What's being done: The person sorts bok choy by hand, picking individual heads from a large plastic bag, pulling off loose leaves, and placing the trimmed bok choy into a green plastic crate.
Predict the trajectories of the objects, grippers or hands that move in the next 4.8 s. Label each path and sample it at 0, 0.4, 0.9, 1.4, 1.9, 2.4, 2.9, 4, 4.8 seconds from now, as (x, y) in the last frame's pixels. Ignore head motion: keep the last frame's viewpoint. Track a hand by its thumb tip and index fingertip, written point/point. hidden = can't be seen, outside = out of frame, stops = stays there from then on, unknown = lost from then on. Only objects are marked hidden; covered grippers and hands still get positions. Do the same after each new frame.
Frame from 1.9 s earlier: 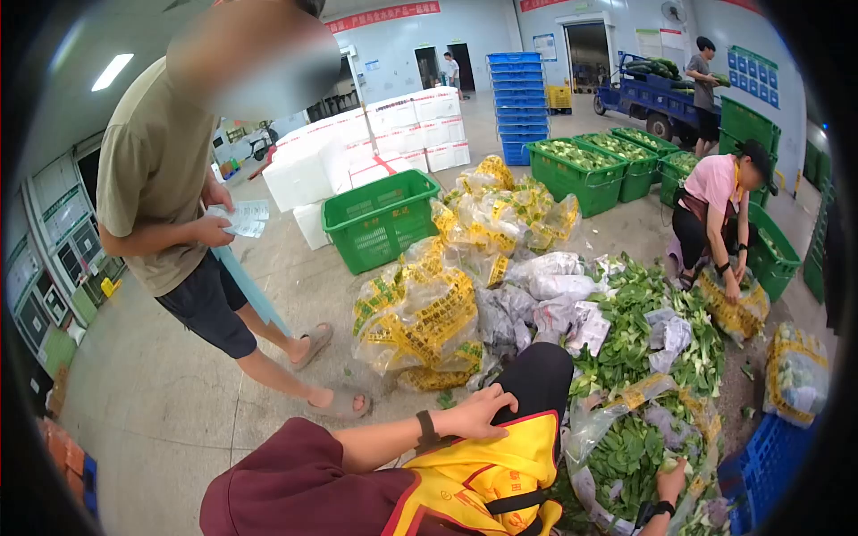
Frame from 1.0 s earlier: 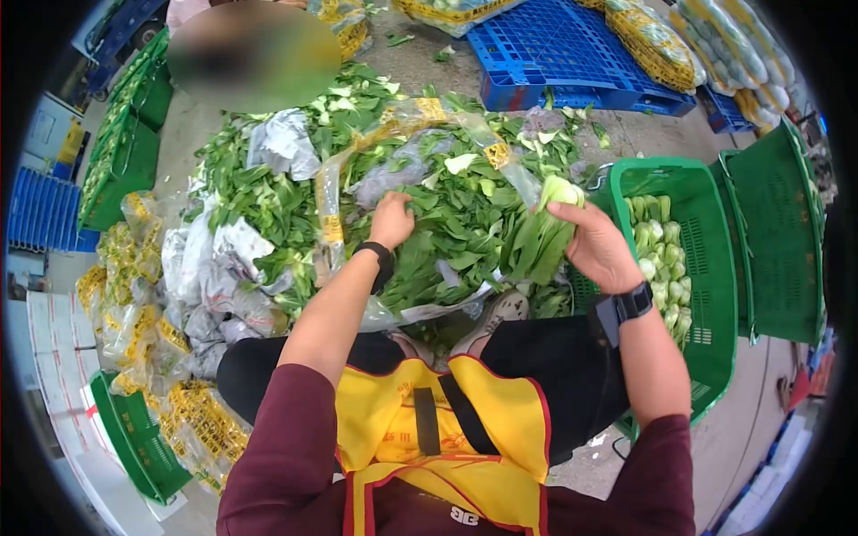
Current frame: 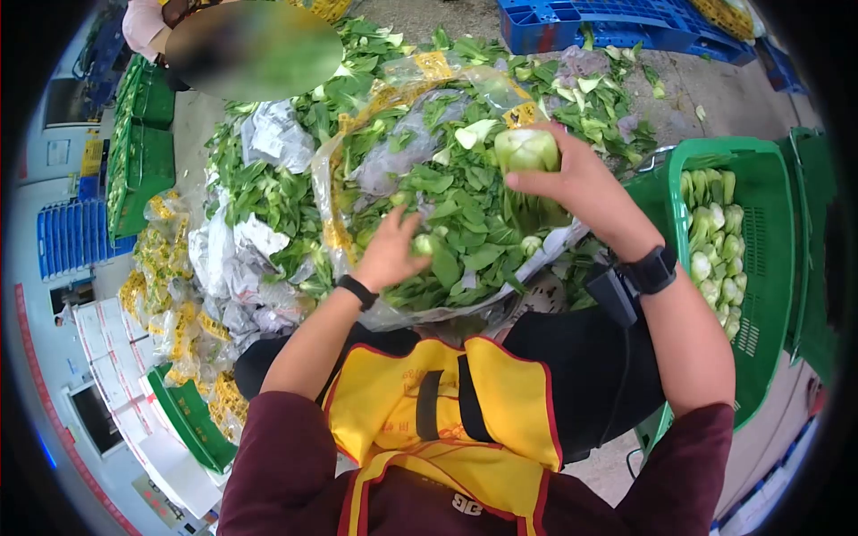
bok choy head: (530, 167) (536, 206) (499, 341) (454, 332) (509, 366) (490, 346) (500, 349) hidden hidden
bok choy head: (429, 252) (417, 253) (404, 265) (413, 305) (452, 355) (442, 339) (482, 320) hidden hidden
large clear plastic bag with yellow tape: (442, 194) (442, 194) (442, 194) (442, 194) (442, 194) (442, 194) (442, 194) (450, 194) (450, 173)
left hand: (429, 255)/(417, 218) (411, 243)/(397, 230) (380, 253)/(388, 219) (411, 313)/(406, 248) (439, 340)/(445, 298) (370, 233)/(391, 221) (424, 315)/(469, 261) (364, 227)/(366, 220) (395, 255)/(395, 256)
right hand: (510, 179)/(517, 148) (515, 226)/(519, 180) (501, 333)/(481, 297) (417, 345)/(435, 234) (489, 371)/(474, 292) (468, 360)/(453, 282) (482, 436)/(497, 328) (651, 378)/(661, 358) (344, 274)/(345, 259)

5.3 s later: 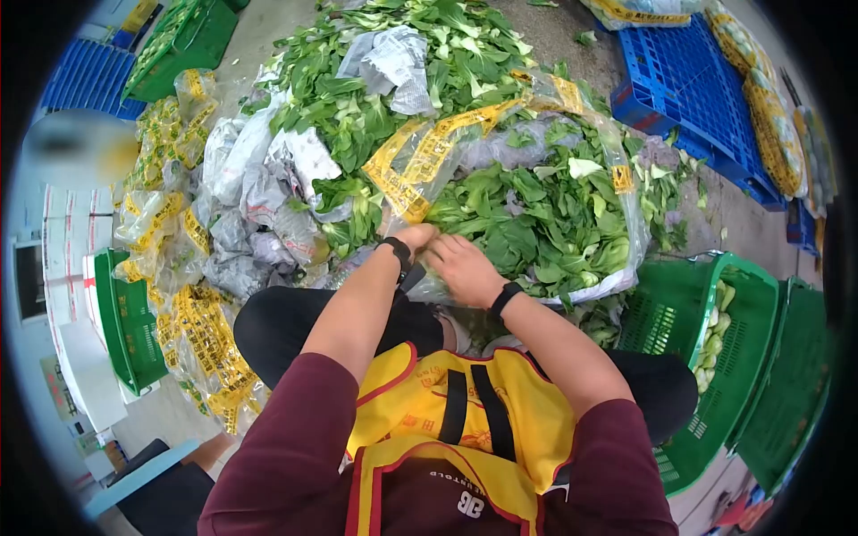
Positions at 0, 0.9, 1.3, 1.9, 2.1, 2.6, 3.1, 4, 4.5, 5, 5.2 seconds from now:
bok choy head: hidden (544, 242) (555, 252) (558, 241) (549, 234) (513, 215) (556, 229) (502, 269) (522, 265) (517, 281) (520, 282)
bok choy head: hidden (485, 237) (517, 254) (514, 266) (507, 269) (474, 280) (498, 274) (475, 302) (481, 282) (480, 314) (478, 314)
left hand: (435, 235)/(435, 239) (472, 185)/(489, 201) (516, 209)/(535, 205) (516, 241)/(527, 220) (502, 225)/(513, 221) (471, 256)/(471, 240) (479, 264)/(468, 225) (510, 258)/(506, 225) (496, 247)/(507, 208) (506, 284)/(527, 236) (512, 281)/(520, 233)
right hand: (449, 274)/(435, 255) (556, 215)/(531, 199) (556, 233)/(530, 201) (548, 240)/(527, 220) (537, 239)/(518, 225) (498, 236)/(483, 216) (532, 251)/(517, 215) (485, 283)/(488, 202) (538, 227)/(498, 222) (524, 232)/(483, 229) (540, 232)/(483, 233)

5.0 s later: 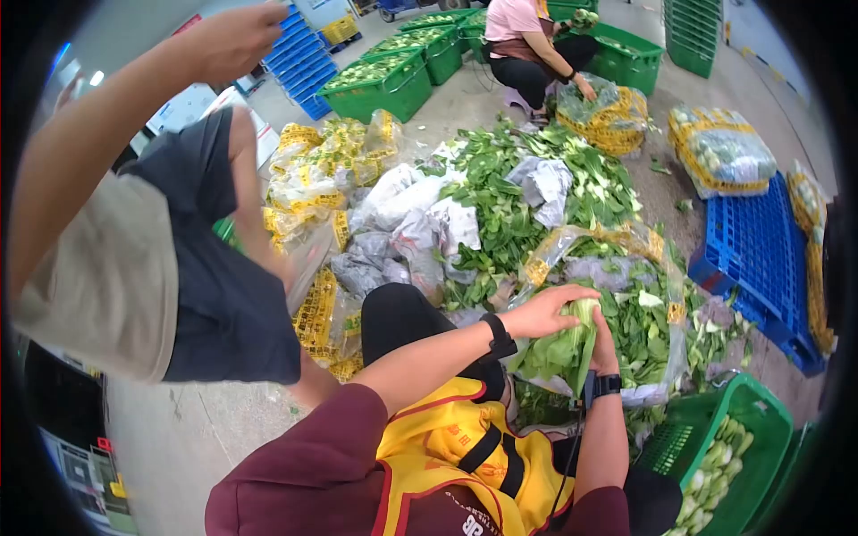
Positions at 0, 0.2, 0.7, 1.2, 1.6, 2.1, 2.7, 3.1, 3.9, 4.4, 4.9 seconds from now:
bok choy head: (583, 332) (586, 329) (564, 357) (579, 363) (574, 355) (636, 326) (717, 485) outside outside hidden hidden
bok choy head: (552, 348) (553, 344) (540, 355) (552, 360) (550, 353) (602, 328) (712, 443) outside outside hidden hidden
bok choy head: hidden hidden hidden hidden hidden hidden hidden hidden hidden (600, 301) (565, 326)
left hand: (578, 322)/(598, 295) (583, 317)/(595, 291) (568, 321)/(579, 302) (573, 328)/(584, 316) (583, 315)/(585, 311) (530, 266)/(525, 244) (523, 302)/(529, 307) (508, 282)/(509, 285) (533, 278)/(533, 286) (598, 304)/(601, 279) (576, 248)/(597, 283)
right hand: (596, 305)/(572, 299) (606, 302)/(572, 298) (579, 318)/(547, 321) (582, 326)/(552, 328) (568, 332)/(554, 330) (630, 321)/(618, 297) (763, 475)/(749, 425) outside outside (670, 350)/(684, 315) (639, 330)/(624, 317)

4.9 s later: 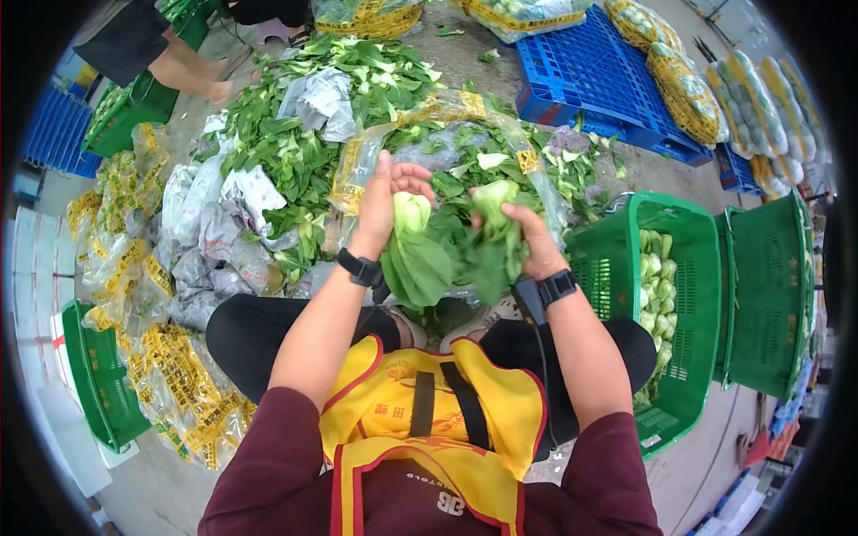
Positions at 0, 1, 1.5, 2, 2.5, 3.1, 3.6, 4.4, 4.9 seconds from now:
bok choy head: (414, 244) (712, 361) (630, 381) hidden hidden hidden hidden hidden hidden
bok choy head: (496, 230) (725, 379) (643, 386) hidden hidden hidden hidden hidden hidden
bok choy head: hidden hidden hidden hidden (404, 232) (481, 254) (503, 265) (510, 266) (537, 249)
left hand: (380, 153)/(425, 177) (364, 260)/(363, 256) (367, 244)/(367, 252) (364, 269)/(366, 260) (408, 241)/(395, 217) (481, 229)/(472, 216) (469, 237)/(474, 238) (481, 222)/(486, 208) (406, 210)/(407, 193)
right hand: (506, 207)/(477, 198) (730, 373)/(726, 359) (637, 392)/(659, 380) (644, 378)/(651, 371) (707, 317)/(710, 305) (474, 286)/(488, 223) (503, 290)/(505, 245) (530, 220)/(491, 224) (546, 215)/(516, 213)

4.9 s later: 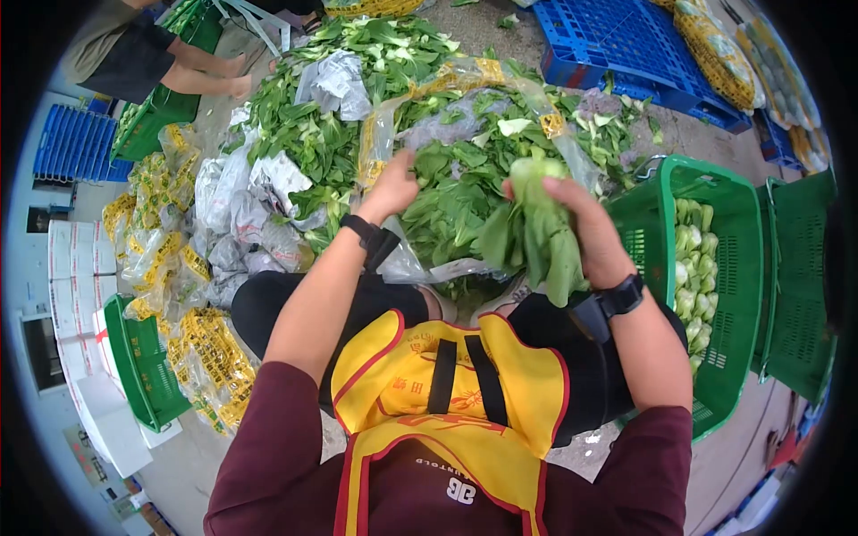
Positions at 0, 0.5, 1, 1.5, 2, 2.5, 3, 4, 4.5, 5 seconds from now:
bok choy head: (542, 217) (561, 189) (536, 179) (526, 166) (535, 160) (546, 163) (544, 170) (585, 165) (611, 168) (591, 170)
left hand: (420, 183)/(422, 165) (422, 188)/(428, 196) (441, 190)/(433, 205) outside/(222, 7) (432, 168)/(406, 178) (430, 189)/(433, 203) (437, 190)/(449, 205) (503, 190)/(466, 172) (418, 233)/(419, 229) (466, 219)/(455, 229)
right hand: (548, 179)/(519, 179) (578, 156)/(545, 149) (547, 142)/(523, 146) (528, 131)/(511, 133) (541, 123)/(518, 127) (550, 126)/(524, 130) (549, 139)/(525, 138) (599, 120)/(571, 120) (631, 122)/(600, 121) (604, 127)/(577, 127)

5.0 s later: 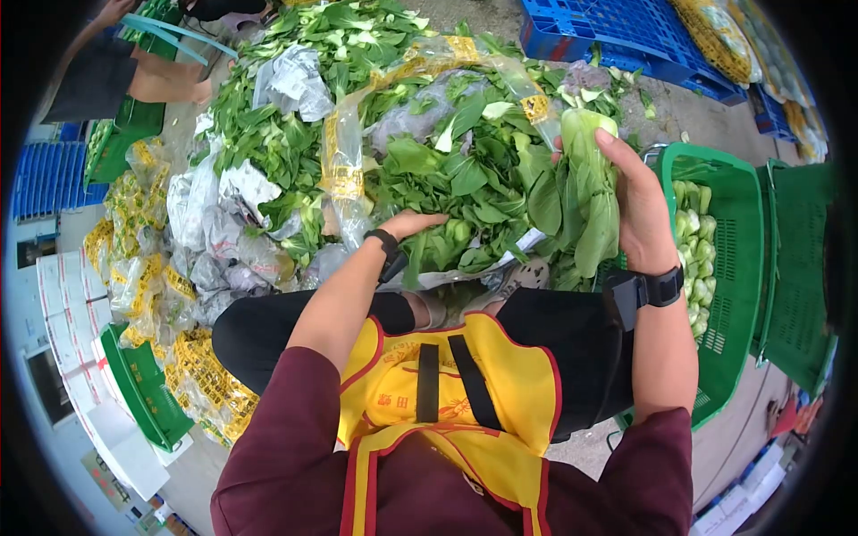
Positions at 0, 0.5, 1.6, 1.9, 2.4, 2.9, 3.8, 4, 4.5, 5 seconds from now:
bok choy head: (586, 185) (568, 188) (600, 195) (537, 182) (543, 181) (566, 167) (746, 403) (717, 379) (698, 354) (710, 350)
bok choy head: hidden (413, 264) (394, 212) (450, 176) (499, 155) (524, 146) (746, 389) (704, 381) (685, 354) (636, 392)
left hand: (446, 219)/(436, 227) (433, 255)/(416, 245) (400, 217)/(385, 196) (437, 148)/(445, 131) (484, 140)/(476, 128) (505, 137)/(503, 106) (434, 182)/(435, 209) (438, 185)/(438, 197) (440, 186)/(439, 199) (445, 199)/(437, 205)
right hand: (605, 133)/(569, 129) (589, 135)/(555, 133) (629, 153)/(595, 140) (556, 151)/(525, 146) (552, 145)/(527, 133) (587, 139)/(540, 119) (747, 390)/(762, 372) (713, 372)/(735, 364) (690, 354)/(706, 353) (634, 398)/(640, 380)

